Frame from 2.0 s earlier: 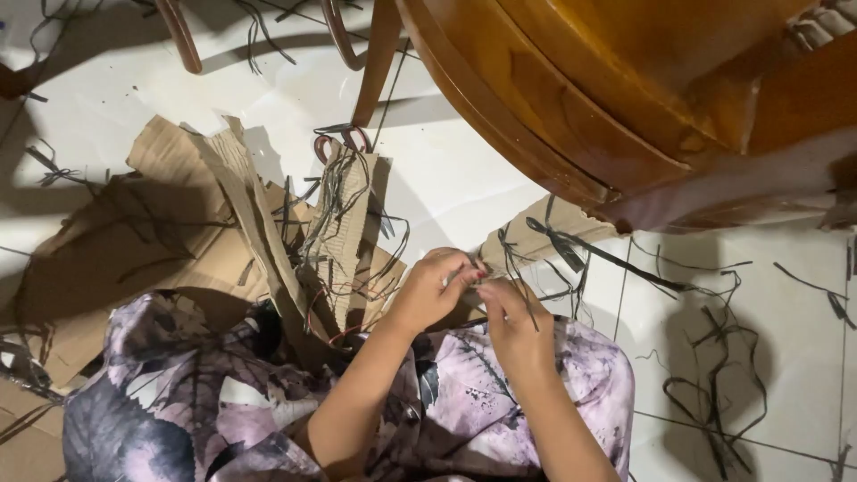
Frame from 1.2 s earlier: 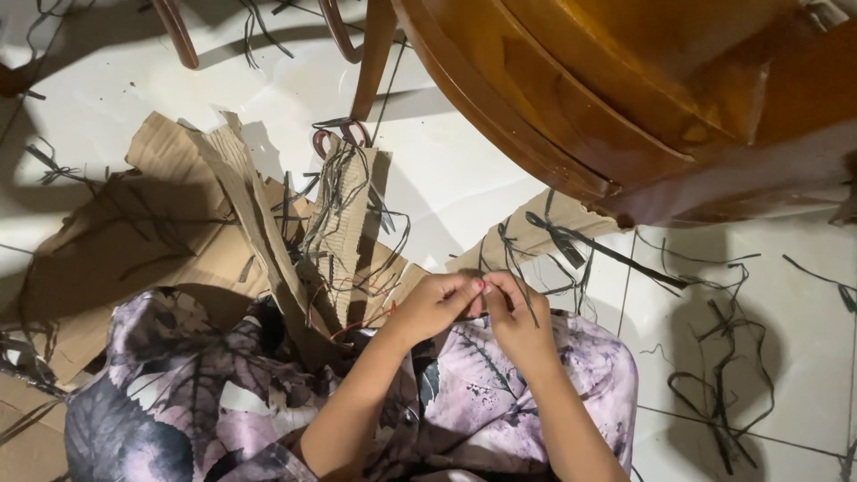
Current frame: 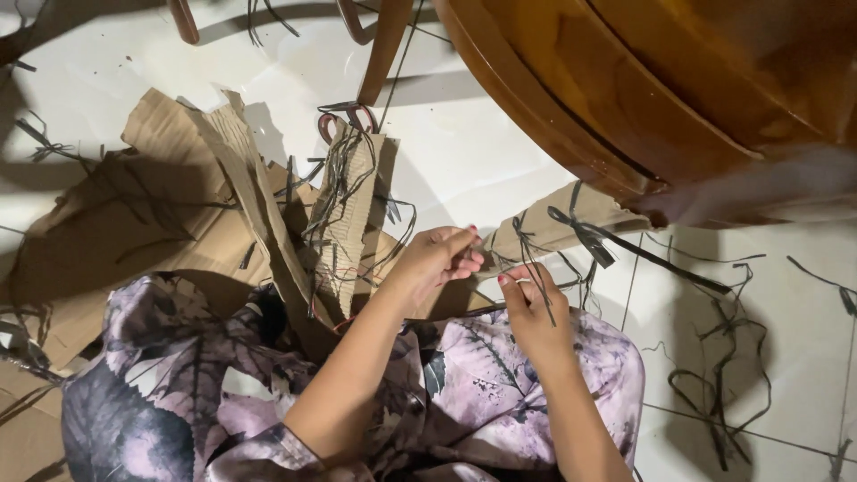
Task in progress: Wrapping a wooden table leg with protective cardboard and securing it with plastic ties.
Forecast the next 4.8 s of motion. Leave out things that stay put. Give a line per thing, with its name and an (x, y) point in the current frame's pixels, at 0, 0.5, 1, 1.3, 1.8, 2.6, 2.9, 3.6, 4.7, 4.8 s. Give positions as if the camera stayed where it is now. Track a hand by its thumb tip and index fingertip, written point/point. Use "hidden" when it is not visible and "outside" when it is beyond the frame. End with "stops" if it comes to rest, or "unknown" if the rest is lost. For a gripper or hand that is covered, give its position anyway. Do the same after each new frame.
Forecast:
left hand: (474, 226)/(475, 244) (490, 258)/(487, 255) (485, 263)/(484, 252) (484, 263)/(484, 250) (480, 261)/(483, 250) (476, 259)/(480, 251) (487, 261)/(487, 255) stops
right hand: (504, 279)/(506, 284) (496, 289)/(493, 287) (480, 288)/(475, 290) (502, 280)/(492, 299) (487, 268)/(481, 261) (477, 266)/(479, 271) (482, 272)/(484, 268) (518, 265)/(504, 256) (486, 265)/(496, 260) (486, 264)/(495, 260)

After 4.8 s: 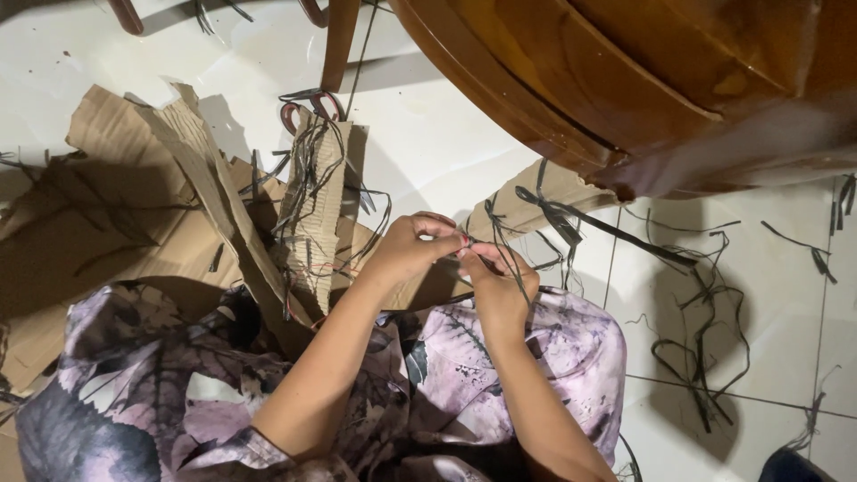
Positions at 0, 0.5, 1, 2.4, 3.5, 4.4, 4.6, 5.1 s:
black plastic tie: (466, 241) (463, 236) (468, 243) (454, 257) stops
black plastic tie: hidden hidden hidden hidden hidden (283, 225) (317, 253) (349, 295)
bunch of loose plastic ties: (315, 195) (315, 195) (315, 195) (315, 195) (154, 186) (162, 195) (138, 192) (231, 216)
left hand: (463, 248)/(457, 238) (455, 251)/(454, 242) (458, 245)/(460, 237) (340, 246)/(348, 229) (293, 371)/(298, 371) (257, 304)/(284, 305) (280, 271)/(281, 252) (295, 206)/(309, 194)
right hand: (462, 251)/(470, 247) (470, 252)/(473, 245) (477, 248)/(476, 253) (452, 303)/(457, 298) (256, 260)/(246, 247) (312, 221)/(304, 208) (351, 259)/(340, 244) (409, 291)/(402, 288)

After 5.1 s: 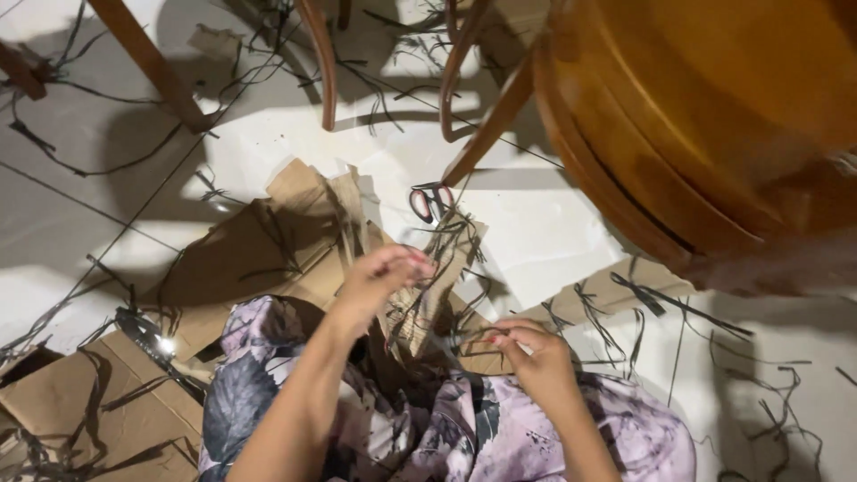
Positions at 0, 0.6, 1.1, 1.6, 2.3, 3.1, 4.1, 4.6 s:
round wooden table: (716, 134) (716, 134) (679, 96) (645, 56) (598, 94) (576, 129) (596, 185) (596, 185)
black plastic tie: (449, 341) (455, 298) hidden hidden hidden hidden (520, 309) (518, 324)
bunch of loose plastic ties: (431, 268) (412, 276) stops
left hand: (416, 265)/(425, 257) (443, 319)/(436, 296) (489, 120)/(507, 114) (479, 154)/(491, 144) (442, 205)/(440, 177) (502, 285)/(514, 252) (507, 301)/(507, 304) (508, 323)/(503, 318)
right hand: (497, 343)/(490, 340) (619, 322)/(615, 307) (746, 253)/(705, 276) (708, 243)/(706, 255) (634, 289)/(633, 275) (572, 302)/(560, 294) (528, 322)/(533, 329) (539, 350)/(529, 355)

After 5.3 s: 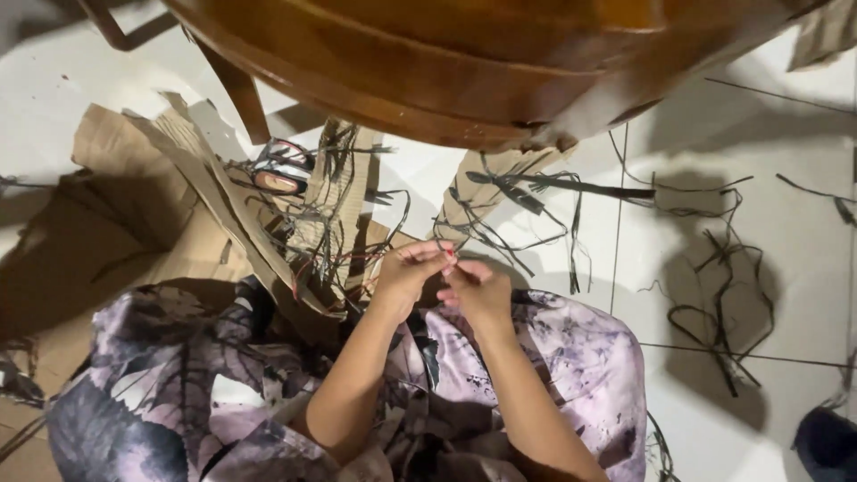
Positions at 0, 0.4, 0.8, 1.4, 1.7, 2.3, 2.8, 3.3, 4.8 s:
black plastic tie: (453, 254) (449, 252) (442, 254) (438, 254) (445, 250) (449, 248) (445, 243) (443, 249) (434, 244)
left hand: (451, 257)/(450, 241) (443, 261)/(447, 248) (448, 266)/(445, 247) (425, 241)/(428, 262) (402, 217)/(410, 227) (430, 247)/(435, 248) (433, 238)/(435, 237) (431, 240)/(434, 233) (434, 242)/(438, 242)
right hand: (446, 271)/(451, 271) (455, 257)/(458, 254) (456, 255)/(458, 252) (445, 267)/(439, 276) (470, 260)/(466, 263) (471, 267)/(460, 271) (459, 257)/(454, 258) (444, 270)/(438, 270) (438, 257)/(441, 246)

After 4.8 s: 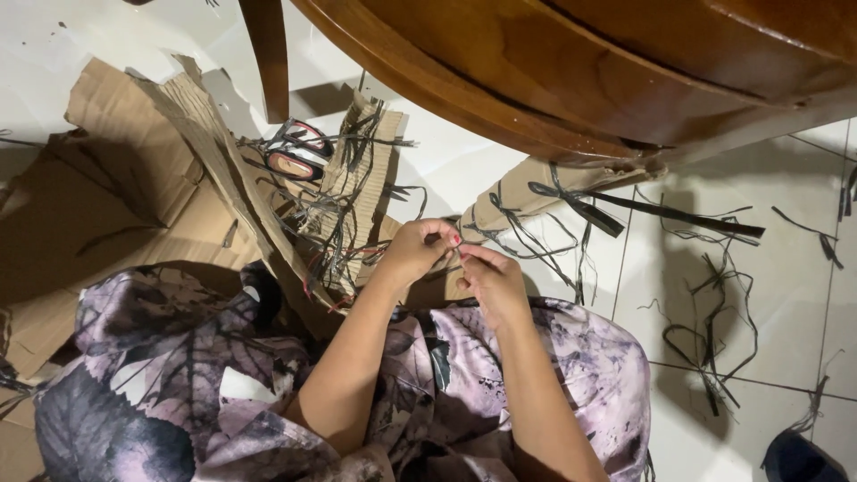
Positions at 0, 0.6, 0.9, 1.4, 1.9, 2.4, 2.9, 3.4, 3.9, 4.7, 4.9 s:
black plastic tie: (455, 245) (455, 247) (456, 248) (456, 249) (460, 244) (459, 245) (466, 249) (467, 252) (474, 243) (535, 249) (535, 249)
left hand: (456, 242)/(459, 243) (455, 245)/(459, 244) (454, 246)/(456, 242) (452, 248)/(449, 242) (454, 245)/(450, 241) (451, 250)/(450, 246) (454, 256)/(462, 253) (455, 253)/(450, 249) (436, 255)/(443, 243) (362, 274)/(369, 270) (373, 274)/(368, 270)
right hand: (460, 259)/(461, 247) (455, 253)/(456, 249) (458, 254)/(461, 248) (464, 256)/(465, 247) (466, 253)/(474, 246) (463, 251)/(474, 248) (466, 255)/(476, 252) (477, 253)/(492, 254) (504, 247)/(533, 239) (391, 288)/(374, 274) (404, 207)/(415, 121)

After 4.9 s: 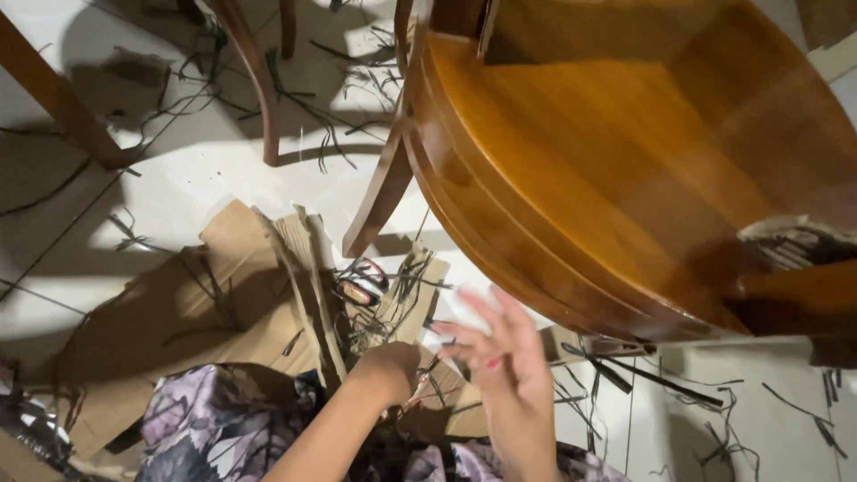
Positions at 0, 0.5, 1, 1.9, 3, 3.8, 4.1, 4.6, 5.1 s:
round wooden table: (629, 167) (663, 156) (693, 182) (681, 191) (647, 221) stops
corrugated cardboard strip: (408, 305) (423, 317) (421, 332) (431, 348) (413, 346) (453, 374) (419, 370) (423, 376) (434, 417)
bunch of loose plastic ties: (388, 315) (403, 325) (398, 332) (406, 338) (399, 334) (438, 369) (412, 361) (413, 358) (426, 401)
left hand: (407, 381)/(402, 375) (408, 384)/(418, 372) (414, 392)/(423, 385) (416, 429)/(412, 421) (411, 407)/(405, 400) outside (416, 458)/(410, 454) (411, 451)/(402, 432) (374, 375)/(366, 352)
right hand: (481, 349)/(493, 285) (568, 319)/(543, 355) (656, 373)/(647, 410) (704, 392)/(676, 410) (420, 375)/(430, 364) (371, 379)/(370, 358) (403, 382)/(397, 365) (418, 405)/(408, 385) (467, 441)/(479, 437)

